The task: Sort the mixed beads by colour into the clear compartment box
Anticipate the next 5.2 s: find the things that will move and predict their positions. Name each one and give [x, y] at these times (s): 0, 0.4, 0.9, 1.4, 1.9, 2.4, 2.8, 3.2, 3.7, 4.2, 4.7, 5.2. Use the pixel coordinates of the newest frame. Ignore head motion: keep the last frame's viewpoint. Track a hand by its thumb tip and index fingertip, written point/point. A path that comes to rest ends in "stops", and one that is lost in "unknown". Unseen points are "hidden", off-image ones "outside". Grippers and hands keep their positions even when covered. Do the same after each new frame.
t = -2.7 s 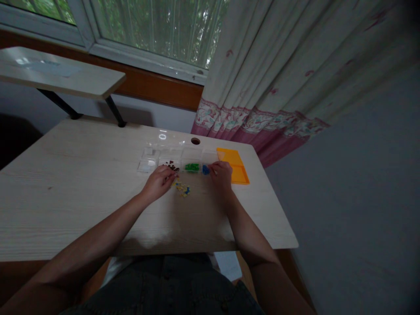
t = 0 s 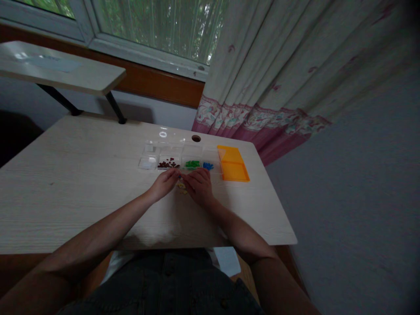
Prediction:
small blue bead: [180, 175] [181, 176] [201, 166] [211, 163] hidden hidden hidden hidden hidden hidden hidden hidden
small blue bead: hidden hidden hidden hidden hidden hidden hidden [184, 188] [183, 183] [182, 176] stops
left hand: [180, 171]/[179, 179] [181, 174]/[179, 181] [175, 169]/[174, 177] [175, 169]/[174, 178] [179, 175]/[178, 180] [184, 189]/[188, 188] [185, 191]/[187, 188] [186, 189]/[186, 188] [183, 181]/[183, 182] [181, 175]/[179, 179] stops
right hand: [184, 182]/[179, 176] [184, 182]/[180, 179] [201, 169]/[199, 168] [211, 163]/[210, 164] [211, 162]/[209, 163] [209, 163]/[208, 163] [208, 163]/[207, 164] [208, 164]/[207, 164] [204, 166]/[202, 166] [185, 181]/[181, 177] [185, 181]/[183, 180] [186, 180]/[185, 180]

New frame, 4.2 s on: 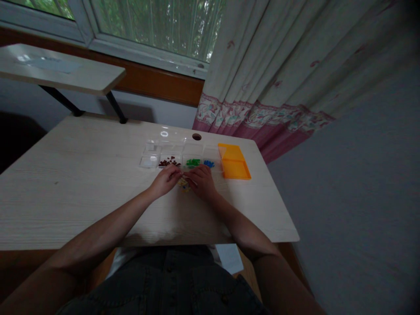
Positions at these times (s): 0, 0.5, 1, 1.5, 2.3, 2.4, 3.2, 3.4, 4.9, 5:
small blue bead: [183, 174] [183, 175] [184, 176] [210, 162] hidden hidden hidden hidden hidden hidden
small blue bead: hidden hidden hidden [189, 184] [189, 184] [189, 184] [186, 183] [186, 183] [188, 172] [201, 164]
left hand: [182, 173]/[180, 177] [183, 175]/[181, 179] [182, 175]/[180, 178] [178, 170]/[177, 174] [186, 186]/[190, 182] [186, 187]/[189, 183] [187, 187]/[185, 186] [186, 184]/[185, 184] [181, 172]/[183, 176] [180, 171]/[183, 175]
right hand: [186, 179]/[182, 175] [186, 179]/[184, 179] [187, 178]/[185, 178] [210, 162]/[210, 164] [211, 161]/[209, 162] [211, 161]/[209, 162] [209, 162]/[207, 162] [209, 162]/[207, 163] [191, 176]/[187, 173] [202, 167]/[199, 165]

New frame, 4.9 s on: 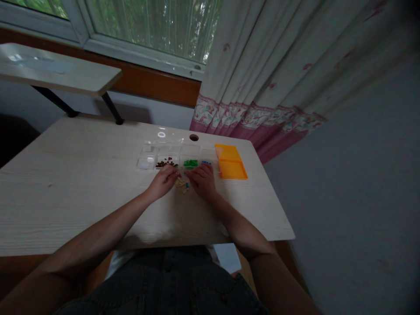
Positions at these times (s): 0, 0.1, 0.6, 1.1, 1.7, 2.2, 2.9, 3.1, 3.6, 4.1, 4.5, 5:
small blue bead: [185, 173] [199, 165] [209, 162] hidden hidden hidden hidden hidden hidden hidden hidden hidden
left hand: [179, 173]/[180, 177] [177, 172]/[181, 175] [177, 172]/[181, 174] [181, 183]/[187, 179] [184, 186]/[185, 184] [183, 186]/[183, 182] [183, 184]/[184, 184] [184, 184]/[183, 183] [183, 186]/[184, 186] [184, 191]/[183, 186] [182, 186]/[183, 184] [183, 186]/[183, 184]
right hand: [189, 176]/[184, 174] [199, 168]/[196, 166] [209, 163]/[208, 165] [208, 162]/[207, 163] [207, 162]/[206, 163] [206, 162]/[205, 163] [205, 163]/[204, 164] [203, 164]/[202, 165] [200, 166]/[199, 167] stops

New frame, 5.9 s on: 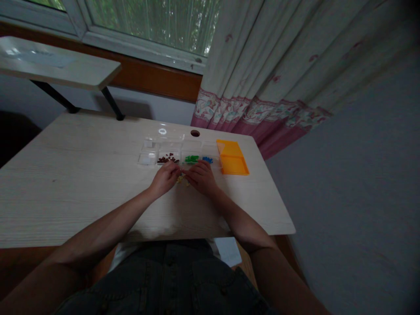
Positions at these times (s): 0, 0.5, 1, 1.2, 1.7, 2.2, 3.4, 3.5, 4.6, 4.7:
small blue bead: [181, 171] [181, 172] [182, 172] [183, 173] [212, 158] hidden hidden hidden hidden hidden
small blue bead: [188, 182] [188, 182] [188, 182] [188, 182] [188, 182] [188, 182] [186, 181] [186, 181] [181, 170] [182, 170]
left hand: [180, 169]/[178, 175] [180, 169]/[178, 176] [181, 170]/[177, 177] [181, 170]/[178, 177] [180, 170]/[180, 177] [184, 174]/[182, 177] [185, 182]/[186, 178] [185, 182]/[187, 178] [180, 167]/[178, 173] [180, 168]/[178, 174]
right hand: [185, 177]/[181, 173] [185, 178]/[181, 176] [186, 176]/[182, 174] [185, 176]/[183, 176] [211, 158]/[210, 159] [212, 157]/[209, 157] [207, 158]/[206, 158] [207, 158]/[205, 159] [185, 175]/[180, 170] [184, 176]/[180, 170]

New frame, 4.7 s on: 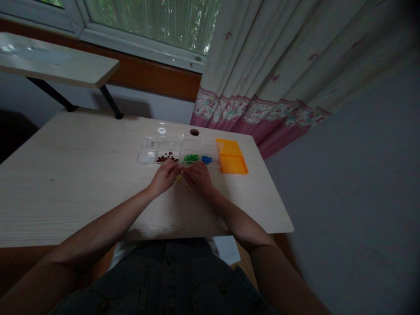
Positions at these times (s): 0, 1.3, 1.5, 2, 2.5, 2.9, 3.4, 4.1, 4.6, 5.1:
small blue bead: [181, 169] [209, 157] hidden hidden hidden hidden hidden hidden hidden hidden
left hand: [179, 167]/[178, 173] [177, 165]/[179, 170] [177, 165]/[179, 170] [175, 164]/[177, 168] [169, 165]/[173, 161] [169, 170]/[173, 168] [172, 171]/[172, 171] [178, 171]/[176, 172] [175, 170]/[174, 171] [173, 172]/[175, 171]
right hand: [183, 175]/[179, 169] [209, 158]/[208, 159] [210, 158]/[209, 159] [209, 156]/[207, 156] [201, 160]/[199, 160] [198, 163]/[196, 162] [192, 167]/[190, 166] [189, 170]/[186, 169] [183, 175]/[180, 172] [180, 175]/[178, 174]

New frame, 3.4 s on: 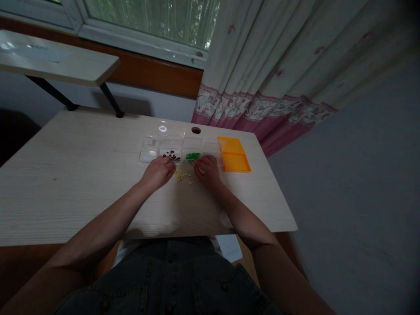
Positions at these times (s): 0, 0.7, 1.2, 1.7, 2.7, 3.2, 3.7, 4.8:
right hand: [194, 166]/[192, 165] [191, 168]/[188, 168] [185, 174]/[182, 170] [182, 174]/[179, 172] [183, 171]/[181, 170] [189, 169]/[186, 165] [183, 167]/[184, 166] [183, 168]/[181, 166]

